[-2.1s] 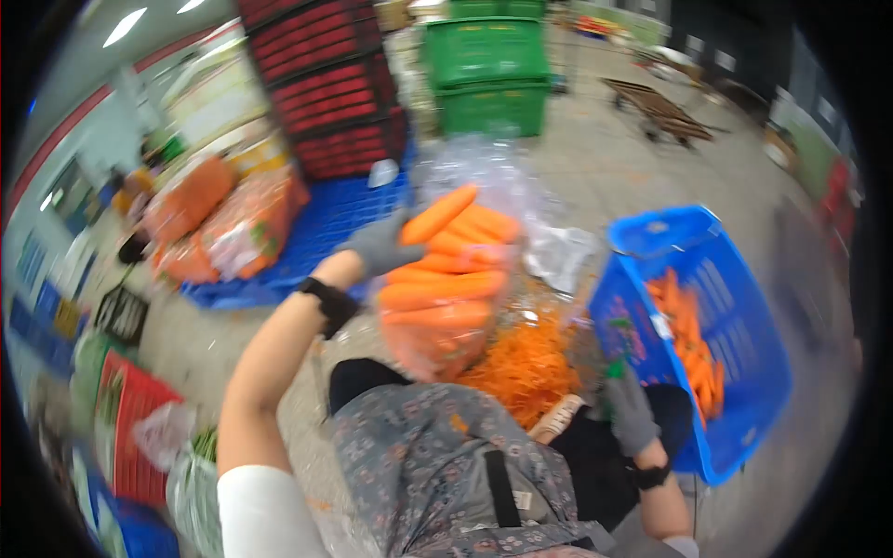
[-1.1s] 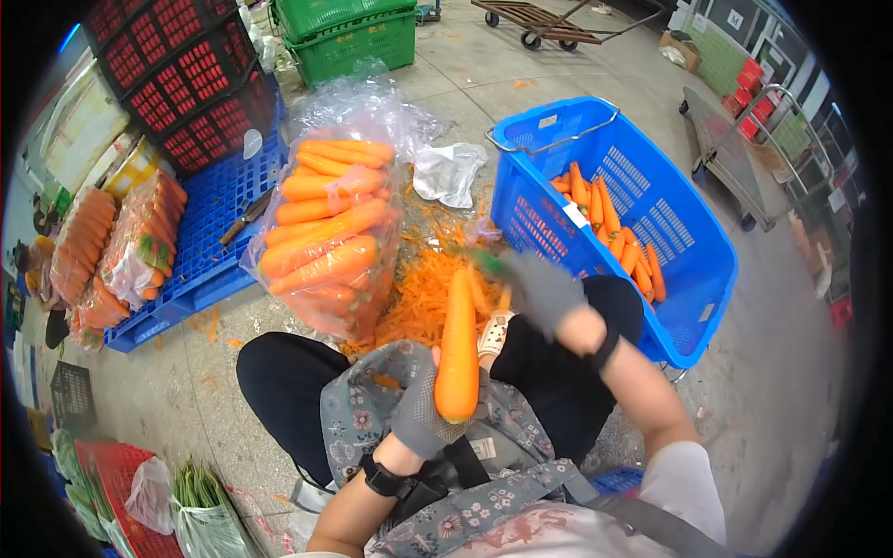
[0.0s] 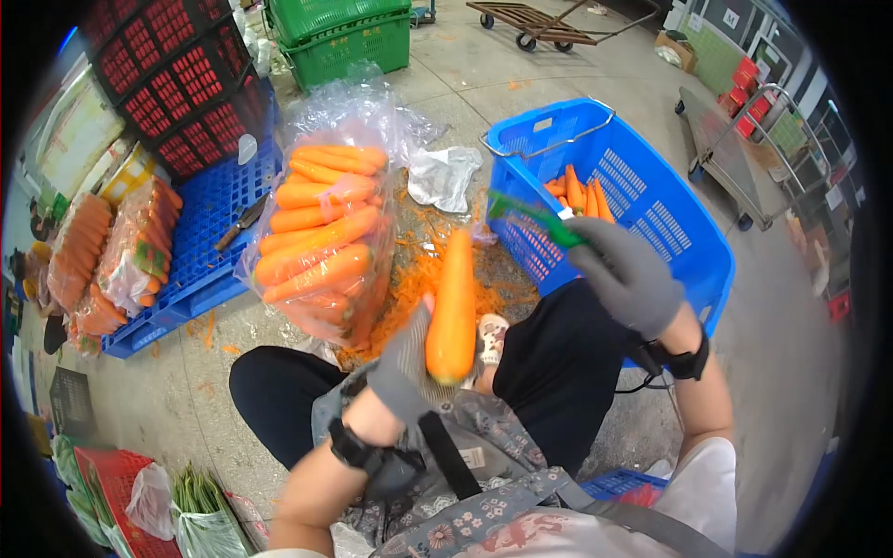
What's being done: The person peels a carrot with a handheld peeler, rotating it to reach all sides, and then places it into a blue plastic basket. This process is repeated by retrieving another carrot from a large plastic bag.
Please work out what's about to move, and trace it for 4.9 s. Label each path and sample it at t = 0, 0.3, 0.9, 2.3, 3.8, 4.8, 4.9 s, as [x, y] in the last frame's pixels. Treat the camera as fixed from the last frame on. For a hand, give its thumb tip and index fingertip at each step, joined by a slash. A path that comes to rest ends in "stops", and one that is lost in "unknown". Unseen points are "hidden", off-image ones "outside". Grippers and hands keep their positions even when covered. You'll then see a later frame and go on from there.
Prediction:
green handheld peeler: [533, 218] [491, 208] [483, 237] [471, 272] [469, 287] [501, 236] [469, 301]
tapered orange carrot: [452, 307] [460, 195] [454, 263] [453, 267] [455, 268] [471, 274] [459, 271]
left hand: [419, 294]/[461, 302] [433, 189]/[468, 199] [437, 261]/[459, 270] [435, 261]/[462, 273] [438, 263]/[463, 274] [451, 267]/[477, 281] [441, 269]/[466, 275]
right hand: [575, 253]/[568, 222] [519, 222]/[507, 204] [491, 264]/[489, 252] [485, 289]/[476, 279] [487, 290]/[482, 282] [509, 262]/[506, 252] [498, 291]/[488, 281]

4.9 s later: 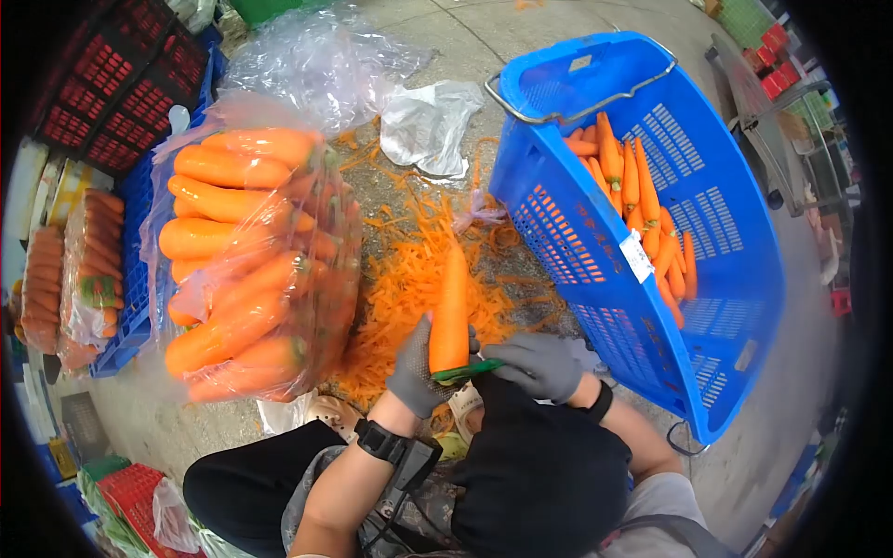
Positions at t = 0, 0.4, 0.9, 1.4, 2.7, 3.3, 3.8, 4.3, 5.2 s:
green handheld peeler: [466, 371] [464, 372] [499, 276] [523, 227] [479, 282] [502, 327] [503, 253] [430, 366] [504, 195]
tapered orange carrot: [451, 311] [456, 308] [460, 321] [468, 322] hidden hidden hidden hidden hidden
long slender carrot with small stem: [216, 239] [216, 239] [216, 239] [216, 239] [225, 237] [414, 280] [455, 295] [419, 280] [448, 325]
left hand: [423, 310]/[462, 315] [428, 307]/[465, 320] [430, 317]/[466, 331] [437, 322]/[469, 330] [192, 262]/[187, 213] [378, 287]/[428, 293] [421, 298]/[458, 305] [387, 288]/[435, 304] [416, 327]/[456, 331]
right hand: [509, 355]/[496, 338] [503, 359]/[491, 341] [511, 304]/[507, 287] [534, 274]/[535, 251] [499, 310]/[498, 293] [523, 349]/[515, 322] [519, 277]/[514, 256] [473, 357]/[461, 341] [516, 247]/[513, 222]

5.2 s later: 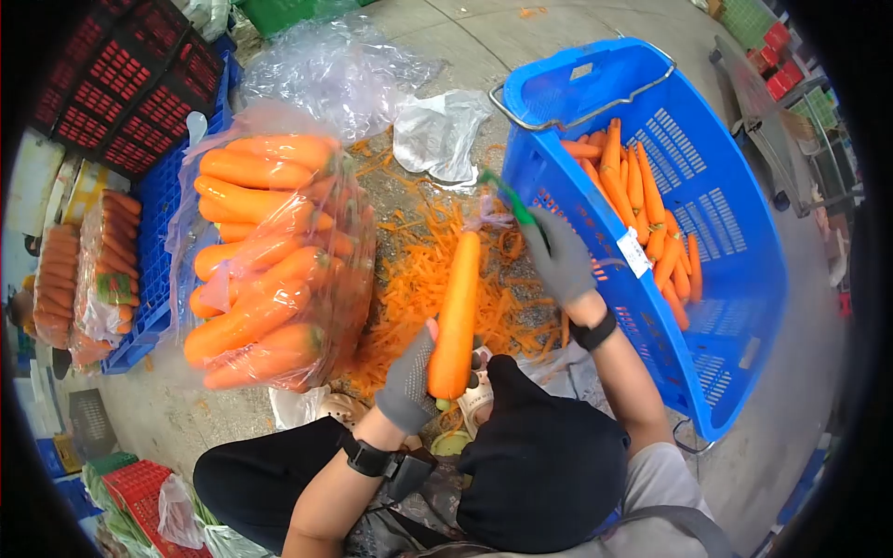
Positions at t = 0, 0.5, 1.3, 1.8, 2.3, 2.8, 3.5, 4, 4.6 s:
green handheld peeler: [508, 197] [491, 275] [497, 320] [472, 327] [538, 229] [504, 303] [512, 238] [474, 368] [466, 378]
long slender carrot with small stem: [456, 318] [434, 310] [441, 312] [458, 332] [463, 335] [452, 314] stops
left hand: [426, 318]/[463, 324] [407, 314]/[439, 318] [411, 313]/[450, 321] [429, 327]/[467, 335] [432, 328]/[475, 338] [427, 316]/[464, 323] [434, 319]/[466, 320] [429, 316]/[464, 323] [421, 312]/[466, 323]
right hand: [520, 245]/[517, 223] [512, 298]/[504, 278] [514, 329]/[503, 311] [516, 322]/[508, 305] [548, 270]/[548, 252] [527, 301]/[523, 279] [536, 273]/[536, 255] [507, 366]/[496, 348] [506, 376]/[493, 354]

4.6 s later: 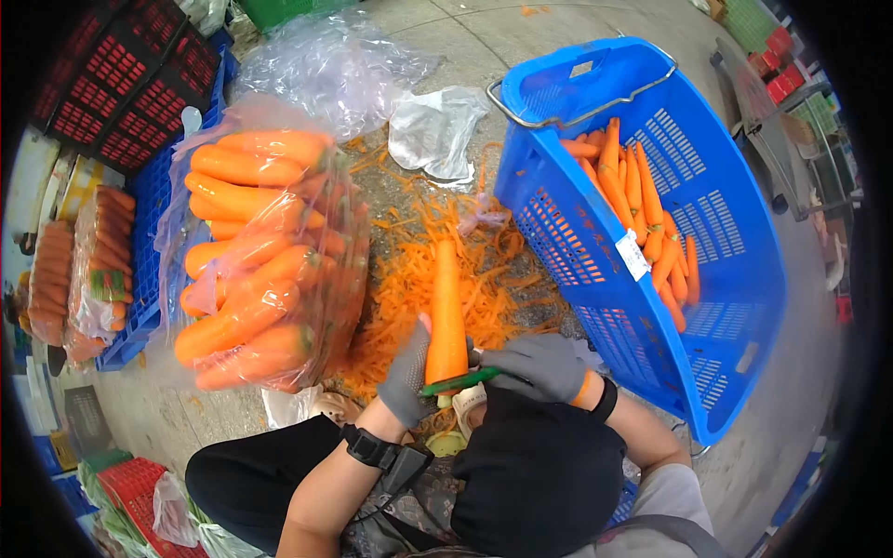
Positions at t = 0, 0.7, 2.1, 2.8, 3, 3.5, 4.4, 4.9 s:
green handheld peeler: [459, 381] [506, 237] [464, 352] [509, 291] [528, 232] [451, 361] [548, 249] [513, 246]
long slender carrot with small stem: [446, 318] [457, 331] [439, 314] [458, 326] [460, 334] [439, 309] [438, 331] [429, 347]
left hand: [413, 313]/[460, 324] [433, 332]/[466, 343] [411, 314]/[445, 320] [428, 327]/[462, 339] [435, 330]/[462, 338] [404, 308]/[440, 317] [410, 318]/[459, 331] [405, 338]/[459, 350]
right hand: [500, 379]/[487, 357] [517, 276]/[520, 258] [501, 341]/[493, 321] [527, 299]/[526, 272] [545, 263]/[551, 237] [498, 356]/[483, 331] [525, 286]/[529, 281] [525, 286]/[527, 281]

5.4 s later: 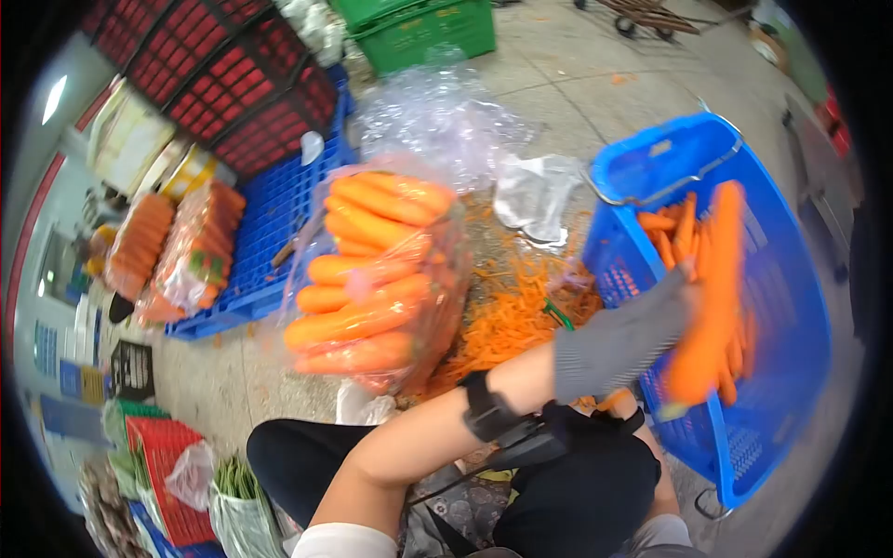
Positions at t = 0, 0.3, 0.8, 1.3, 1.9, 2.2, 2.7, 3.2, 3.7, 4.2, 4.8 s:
green handheld peeler: [561, 315] [567, 325] [565, 316] [547, 383] [540, 368] [590, 271] [576, 295] [591, 243] [540, 356] [522, 390] [587, 257]
large thick carrot with green stem: [352, 324] [352, 324] [359, 266] [540, 319] [516, 330] [531, 353] [512, 342] [528, 345] [513, 338] [517, 329] [537, 355]
left hand: [649, 344]/[672, 306] [336, 293]/[338, 266] [324, 346]/[323, 291] [511, 318]/[548, 336] [490, 329]/[528, 345] [505, 348]/[534, 362] [487, 338]/[521, 352] [501, 341]/[534, 353] [489, 333]/[527, 344] [495, 331]/[528, 341] [510, 351]/[542, 365]
right hand: [587, 343]/[586, 339] [577, 348]/[578, 347] [567, 345]/[566, 339] [571, 394]/[568, 373] [569, 372]/[563, 352] [591, 301]/[593, 282] [583, 330]/[582, 309] [598, 285]/[595, 268] [564, 355]/[560, 337] [559, 379]/[554, 363] [597, 293]/[597, 278]

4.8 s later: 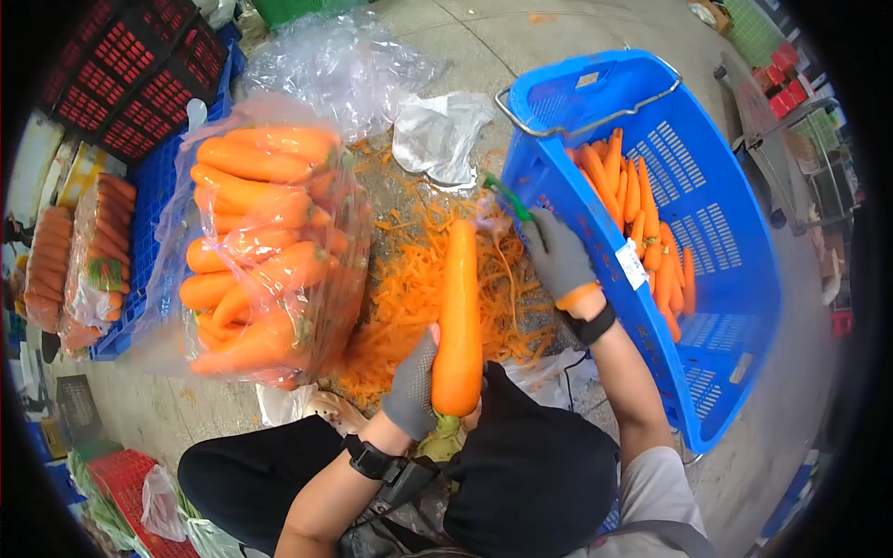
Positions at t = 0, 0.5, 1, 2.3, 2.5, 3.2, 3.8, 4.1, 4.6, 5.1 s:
green handheld peeler: [508, 199] [495, 270] [489, 287] [451, 357] [451, 323] [488, 283] [446, 393] [450, 350] [490, 203] [491, 281]
large thick carrot with green stem: [459, 319] [445, 306] [452, 312] [423, 293] [429, 300] [438, 321] [428, 302] [404, 292] [433, 315] [436, 329]
left hand: [425, 322]/[467, 332] [410, 308]/[459, 318] [425, 314]/[467, 329] [390, 290]/[439, 297] [399, 301]/[443, 307] [407, 321]/[454, 333] [395, 294]/[443, 304] [375, 286]/[426, 297] [398, 307]/[449, 322] [410, 317]/[458, 332]
right hand: [524, 241]/[522, 223] [515, 300]/[512, 285] [516, 300]/[508, 284] [484, 358]/[473, 336] [482, 333]/[471, 313] [513, 295]/[508, 277] [477, 380]/[462, 367] [478, 331]/[470, 313] [506, 251]/[506, 236] [515, 287]/[512, 271]

